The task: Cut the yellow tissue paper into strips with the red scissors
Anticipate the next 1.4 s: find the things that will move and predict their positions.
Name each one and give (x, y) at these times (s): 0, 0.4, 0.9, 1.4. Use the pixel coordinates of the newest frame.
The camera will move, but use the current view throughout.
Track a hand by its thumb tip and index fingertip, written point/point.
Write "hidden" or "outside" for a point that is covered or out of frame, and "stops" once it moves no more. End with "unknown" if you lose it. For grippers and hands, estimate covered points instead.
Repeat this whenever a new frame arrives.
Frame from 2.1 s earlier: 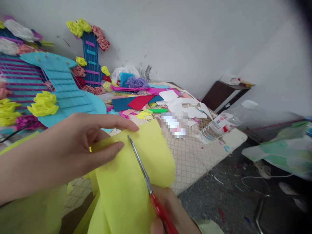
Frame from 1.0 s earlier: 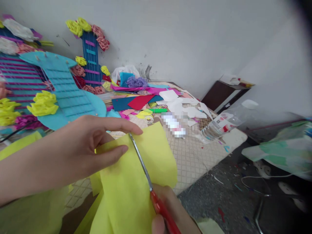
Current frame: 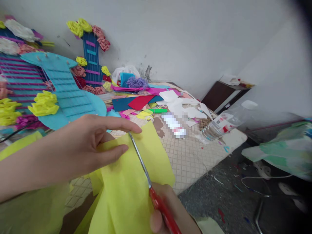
red and yellow handled scissors: (152, 189) (152, 189) (150, 187) (169, 173)
yellow tissue paper sheet: (129, 184) (129, 184) (129, 184) (117, 178)
left hand: (128, 148)/(139, 133) (128, 148)/(139, 132) (128, 148)/(140, 134) (122, 121)/(125, 107)
right hand: (154, 228)/(149, 217) (154, 219)/(149, 215) (153, 221)/(145, 217) (169, 167)/(161, 187)

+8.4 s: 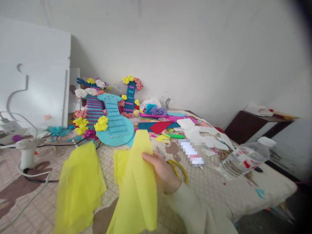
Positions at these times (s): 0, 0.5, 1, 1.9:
red and yellow handled scissors: (178, 169) (178, 169) (178, 169) (171, 167)
yellow tissue paper sheet: (137, 185) (142, 159) (144, 142) (122, 128)
right hand: (141, 153)/(135, 157) (154, 136)/(149, 137) (164, 133)/(163, 142) (173, 178)/(172, 173)

